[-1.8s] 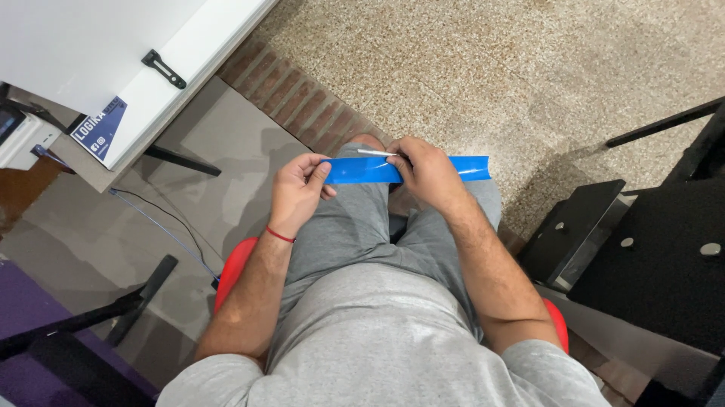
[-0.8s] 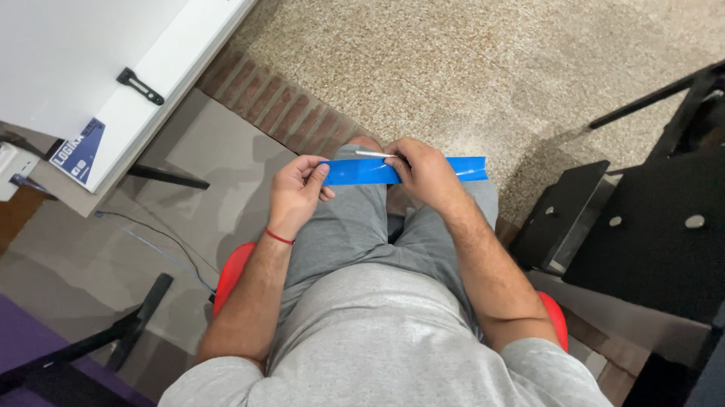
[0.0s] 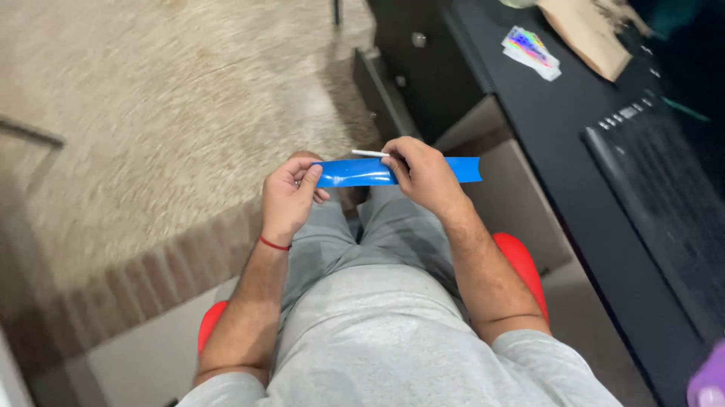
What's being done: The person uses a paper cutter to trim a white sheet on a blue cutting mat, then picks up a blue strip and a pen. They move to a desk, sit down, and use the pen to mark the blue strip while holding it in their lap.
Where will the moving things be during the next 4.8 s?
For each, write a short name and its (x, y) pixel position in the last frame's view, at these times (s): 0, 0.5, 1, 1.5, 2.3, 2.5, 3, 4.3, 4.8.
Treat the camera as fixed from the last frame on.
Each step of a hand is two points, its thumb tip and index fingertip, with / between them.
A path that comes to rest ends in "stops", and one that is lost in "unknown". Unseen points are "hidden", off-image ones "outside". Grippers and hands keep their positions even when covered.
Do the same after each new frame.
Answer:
blue vinyl strip: (392, 172) (502, 208) (548, 253) (550, 253) (512, 218) (477, 196) (352, 178) (240, 246) (244, 241)
silver pen-style craft knife: (382, 155) (505, 187) (556, 230) (557, 232) (514, 196) (472, 176) (332, 166) (216, 249) (221, 242)
left hand: (316, 166)/(321, 164) (435, 162)/(438, 162) (495, 190)/(497, 192) (497, 191)/(499, 193) (447, 171)/(451, 171) (405, 163)/(409, 162) (278, 190)/(282, 186) (186, 308)/(194, 300) (190, 300)/(197, 293)
right hand: (384, 158)/(384, 154) (507, 190)/(509, 187) (557, 235)/(559, 233) (558, 235)/(560, 233) (515, 199)/(518, 196) (476, 178)/(477, 175) (336, 169)/(335, 163) (219, 253)/(215, 248) (225, 247)/(221, 241)

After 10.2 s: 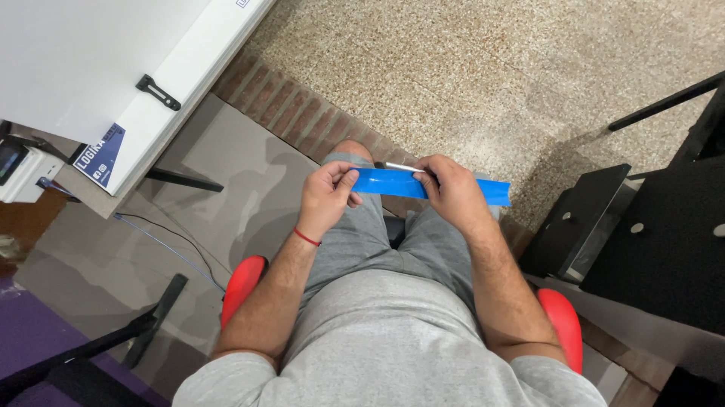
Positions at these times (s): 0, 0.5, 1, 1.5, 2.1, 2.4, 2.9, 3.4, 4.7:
blue vinyl strip: (426, 185) (425, 186) (425, 187) (426, 186) (426, 187) (426, 187) (425, 187) (426, 186) (513, 240)
silver pen-style craft knife: (416, 170) (415, 170) (415, 171) (416, 170) (416, 171) (416, 171) (416, 170) (417, 169) (535, 223)
left hand: (355, 170)/(360, 171) (354, 170)/(360, 171) (354, 170)/(359, 171) (355, 170)/(359, 170) (354, 171)/(359, 171) (353, 171)/(358, 171) (354, 171)/(358, 171) (356, 168)/(360, 169) (472, 184)/(474, 185)
right hand: (414, 174)/(416, 168) (413, 174)/(416, 168) (413, 174)/(417, 168) (414, 174)/(417, 168) (413, 175)/(417, 170) (413, 175)/(417, 170) (413, 174)/(417, 169) (416, 173)/(418, 167) (532, 225)/(537, 223)

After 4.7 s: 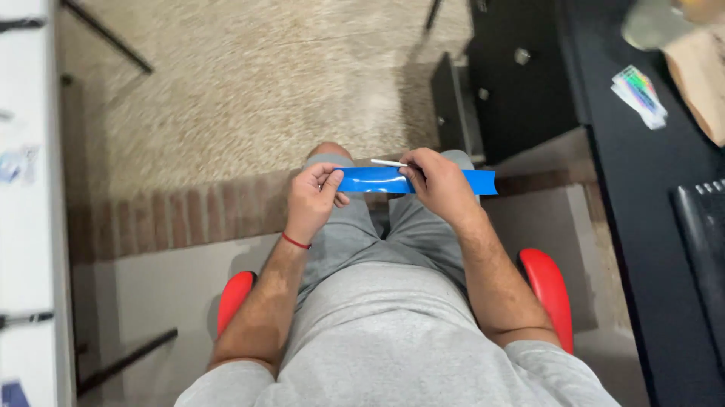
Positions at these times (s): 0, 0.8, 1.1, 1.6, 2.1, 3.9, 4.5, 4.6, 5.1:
blue vinyl strip: (411, 181) (521, 233) (540, 250) (568, 298) (615, 334) (683, 332) (683, 332) (683, 332) (675, 330)
silver pen-style craft knife: (401, 165) (530, 214) (555, 232) (588, 284) (663, 340) outside outside outside outside
left hand: (339, 172)/(343, 171) (465, 181)/(467, 182) (492, 188)/(493, 190) (544, 224)/(544, 226) (595, 247)/(596, 251) (436, 191)/(431, 193) (456, 201)/(460, 186) (482, 222)/(495, 212) (632, 355)/(668, 347)
right hand: (400, 168)/(402, 163) (529, 217)/(532, 214) (553, 235)/(555, 231) (589, 287)/(590, 285) (662, 345)/(666, 346) outside outside outside (704, 384)/(717, 397)

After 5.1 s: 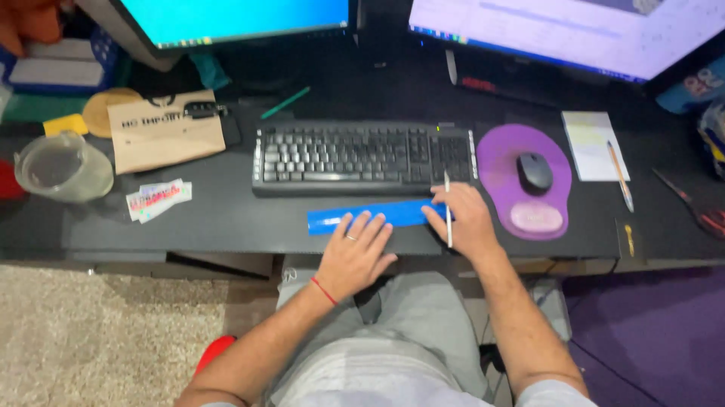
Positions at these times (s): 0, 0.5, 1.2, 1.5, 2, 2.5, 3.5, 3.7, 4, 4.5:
blue vinyl strip: (378, 216) (376, 213) (376, 219) (372, 221) (373, 226) (373, 226) (400, 224) stops
silver pen-style craft knife: (449, 211) (444, 212) (487, 220) (465, 219) (481, 216) (481, 217) (536, 218) (539, 221) (543, 224) (535, 217)
left hand: (396, 254)/(391, 228) (393, 251)/(392, 219) (425, 267)/(422, 232) (416, 261)/(413, 235) (407, 253)/(411, 237) (406, 253)/(411, 240) (340, 229)/(347, 235) (338, 232)/(348, 237) (339, 234)/(347, 239) (342, 238)/(350, 242)
right hand: (425, 206)/(434, 203) (424, 209)/(427, 205) (458, 211)/(458, 202) (438, 227)/(443, 209) (448, 219)/(458, 214) (448, 219)/(460, 212) (491, 216)/(511, 215) (494, 218)/(513, 215) (497, 221)/(521, 220) (493, 215)/(512, 212)

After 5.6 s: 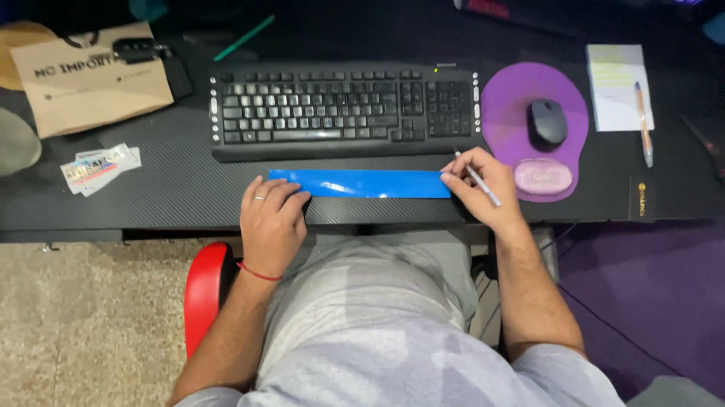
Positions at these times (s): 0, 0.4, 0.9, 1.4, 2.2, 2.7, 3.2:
blue vinyl strip: (360, 183) (345, 178) (336, 174) stops
silver pen-style craft knife: (478, 180) (462, 176) (462, 181) (494, 172) (500, 137) (489, 139) hidden
left hand: (297, 197)/(307, 197) (366, 197)/(376, 190) (398, 189)/(398, 184) (398, 188)/(397, 185) (403, 187)/(402, 181) (396, 186)/(374, 142) (394, 192)/(372, 143)
right hand: (444, 176)/(457, 170) (432, 171)/(440, 164) (443, 164)/(436, 156) (468, 158)/(469, 143) (490, 154)/(504, 147) (482, 146)/(502, 133) (443, 156)/(466, 131)

